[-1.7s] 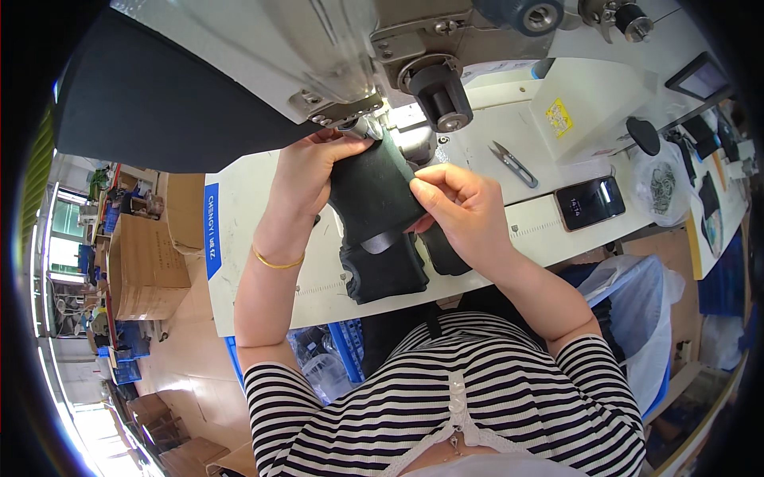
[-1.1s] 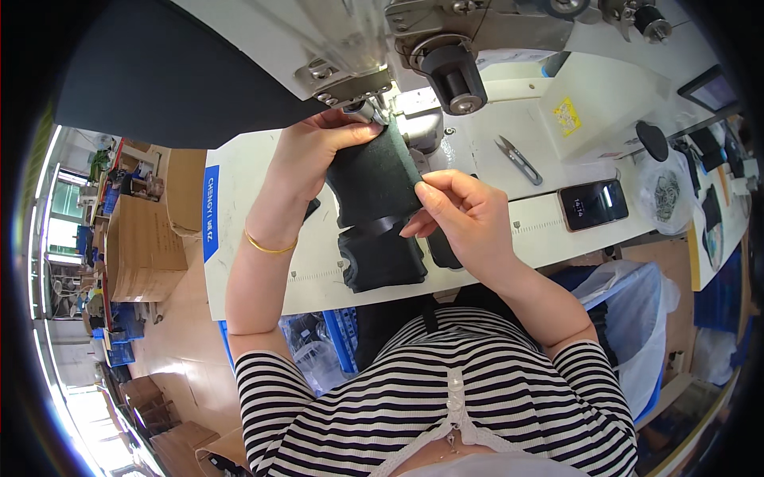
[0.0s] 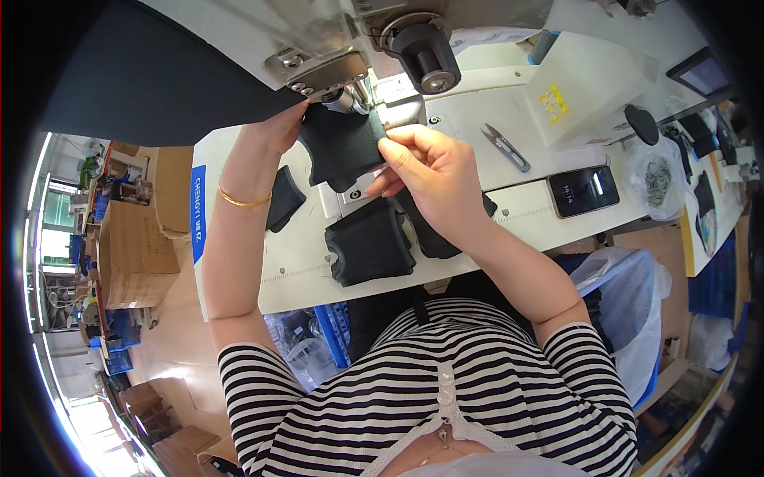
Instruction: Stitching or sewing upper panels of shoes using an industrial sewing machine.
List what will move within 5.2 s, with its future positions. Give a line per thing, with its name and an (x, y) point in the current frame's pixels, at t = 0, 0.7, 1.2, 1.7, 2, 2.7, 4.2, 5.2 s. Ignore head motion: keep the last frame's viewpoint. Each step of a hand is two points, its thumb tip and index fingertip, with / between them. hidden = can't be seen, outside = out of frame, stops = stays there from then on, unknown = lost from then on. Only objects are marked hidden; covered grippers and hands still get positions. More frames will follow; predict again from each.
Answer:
black layered shoe panel: (344, 143) (357, 145) (361, 131) (355, 132) (352, 130) (350, 122) (338, 124) (270, 199)
black leather shoe panel: (437, 230) (437, 230) (437, 230) (437, 230) (437, 230) (437, 230) (437, 230) (426, 215)
left hand: (320, 88)/(323, 70) (364, 161)/(354, 130) (361, 163)/(374, 150) (367, 169)/(383, 155) (358, 173)/(368, 148) (346, 141)/(359, 132) (344, 128)/(352, 118) (326, 204)/(318, 185)
right hand: (384, 146)/(374, 153) (387, 152)/(379, 146) (394, 151)/(384, 159) (392, 150)/(390, 164) (388, 152)/(385, 165) (384, 141)/(377, 156) (384, 187)/(383, 196) (444, 198)/(448, 170)

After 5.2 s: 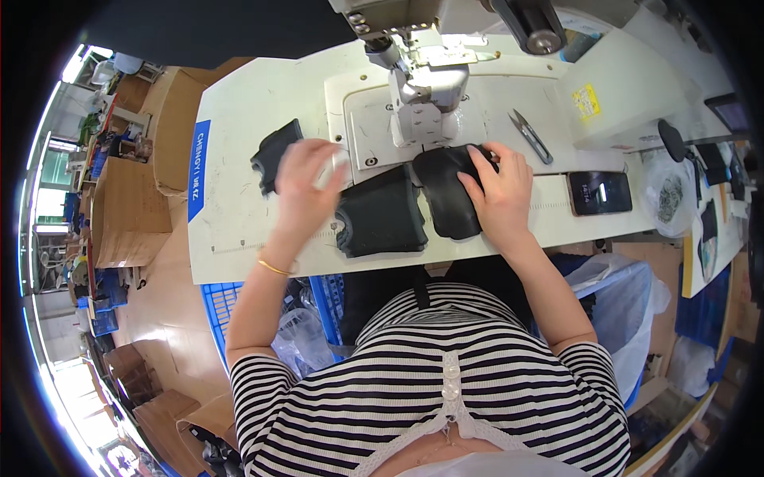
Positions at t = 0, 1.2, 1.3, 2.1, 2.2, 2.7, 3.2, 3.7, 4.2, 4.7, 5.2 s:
black fabric shoe panel: (381, 216) (421, 211) (422, 210) (434, 199) (435, 199) (439, 204) (419, 178) (411, 182) (409, 175) (393, 140) (385, 135)
black leather shoe panel: (452, 191) (467, 221) (470, 221) hidden hidden hidden hidden hidden hidden (408, 189) (395, 187)
left hand: (342, 167)/(338, 145) (411, 185)/(411, 177) (412, 183)/(413, 175) (436, 169)/(433, 155) (437, 167)/(435, 156) (440, 166)/(438, 156) (396, 130)/(394, 118) (400, 134)/(397, 124) (397, 127)/(396, 121) (393, 82)/(393, 75) (389, 79)/(385, 72)
right hand: (467, 177)/(476, 149) (456, 186)/(445, 167) (458, 187)/(446, 168) (459, 176)/(459, 163) (460, 175)/(460, 164) (463, 171)/(465, 165) (462, 185)/(462, 173) (457, 175)/(455, 166) (451, 175)/(447, 171) (439, 132)/(425, 136) (435, 129)/(419, 133)

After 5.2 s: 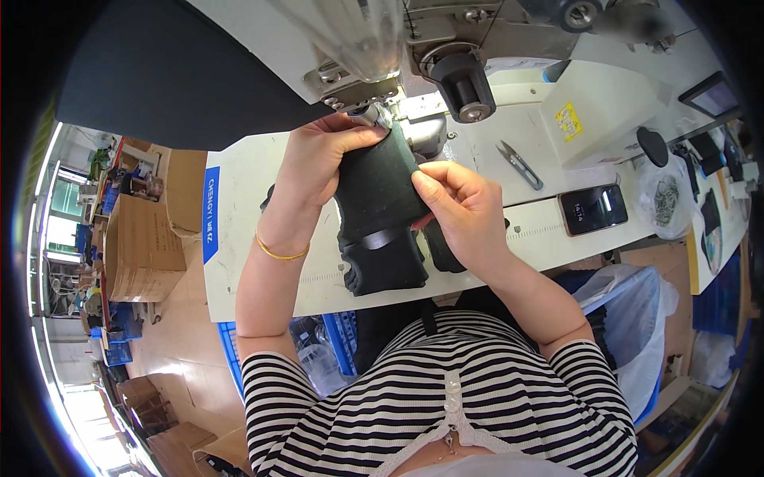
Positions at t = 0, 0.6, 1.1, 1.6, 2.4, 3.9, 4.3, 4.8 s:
black fabric shoe panel: (377, 184) (372, 180) (374, 182) (370, 170) (384, 161) (382, 144) (382, 144) (384, 137)
left hand: (375, 131)/(372, 124) (369, 122)/(366, 115) (371, 127)/(365, 119) (361, 114)/(363, 100) (393, 176)/(380, 144) (387, 190)/(403, 168) (382, 180)/(397, 169) (379, 172)/(390, 155)
right hand: (419, 176)/(407, 180) (415, 171)/(401, 176) (417, 190)/(405, 193) (410, 171)/(396, 173) (410, 165)/(399, 163) (419, 166)/(412, 179) (415, 170)/(412, 186) (411, 159)/(407, 175)

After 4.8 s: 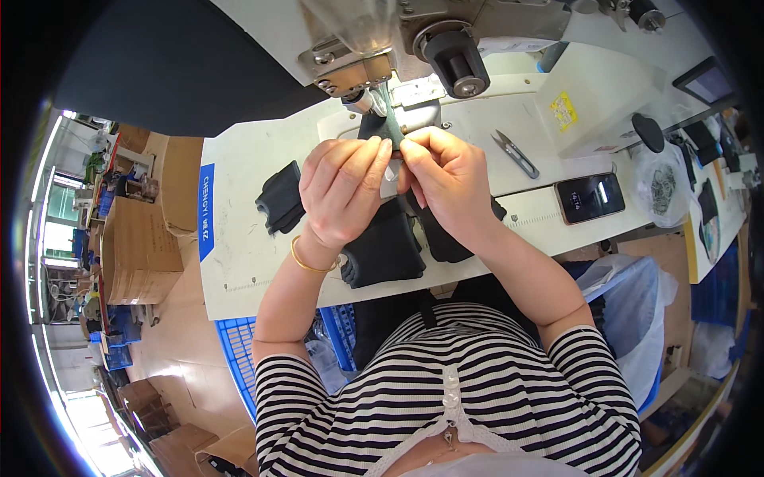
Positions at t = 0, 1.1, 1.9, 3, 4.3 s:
black fabric shoe panel: (378, 126) (357, 124) (364, 127) (282, 175) (283, 202)
black leather shoe panel: (446, 235) (446, 235) (446, 235) (442, 219) (444, 217)
left hand: (374, 162)/(385, 143) (368, 127)/(370, 114) (364, 127)/(368, 112) (281, 163)/(294, 157) (397, 231)/(391, 223)
right hand: (406, 147)/(402, 164) (394, 165)/(387, 178) (380, 183)/(378, 196) (459, 199)/(479, 160) (459, 204)/(474, 188)

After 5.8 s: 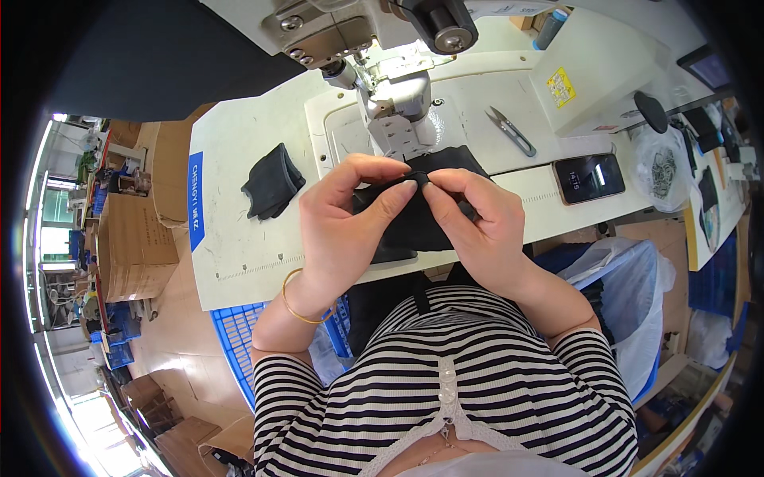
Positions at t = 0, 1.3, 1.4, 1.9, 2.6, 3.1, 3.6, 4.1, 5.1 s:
black fabric shoe panel: (412, 217) (376, 179) (372, 171) (364, 149) (360, 146) (361, 145) (357, 146) (351, 132) (354, 126)
black leather shoe panel: hidden hidden (377, 225) (370, 204) (366, 196) (380, 189) (358, 194) hidden hidden
left hand: (410, 187)/(402, 173) (360, 126)/(362, 119) (363, 116)/(364, 109) (353, 96)/(352, 90) (347, 93)/(347, 80) (345, 97)/(345, 76) (344, 94)/(344, 77) (334, 77)/(342, 61) (370, 136)/(359, 106)
right hand: (430, 194)/(429, 183) (416, 173)/(410, 175) (414, 160)/(406, 166) (406, 138)/(400, 146) (403, 135)/(396, 143) (405, 155)/(393, 160) (405, 152)/(392, 157) (395, 132)/(383, 139) (395, 133)/(385, 130)

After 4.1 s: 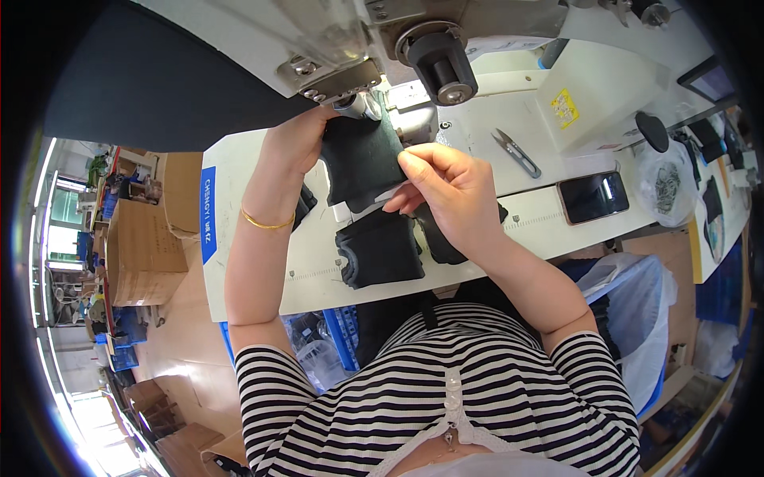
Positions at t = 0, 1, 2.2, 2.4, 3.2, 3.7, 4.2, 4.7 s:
black fabric shoe panel: (362, 157) (368, 153) (372, 136) (367, 137) (366, 124) (365, 124) (354, 137) (284, 199)
black leather shoe panel: (443, 238) (443, 238) (443, 238) (443, 238) (443, 238) (443, 238) (443, 238) (438, 221)
left hand: (345, 101)/(353, 86) (379, 162)/(369, 133) (375, 173)/(389, 159) (373, 170)/(387, 159) (361, 140)/(370, 122) (362, 132)/(364, 117) (361, 134)/(350, 115) (265, 201)/(267, 174)
right hand: (403, 159)/(392, 165) (404, 160)/(394, 156) (406, 161)/(404, 173) (403, 158)/(398, 173) (399, 155)/(389, 166) (388, 170)/(382, 185) (434, 182)/(435, 178) (451, 209)/(471, 173)

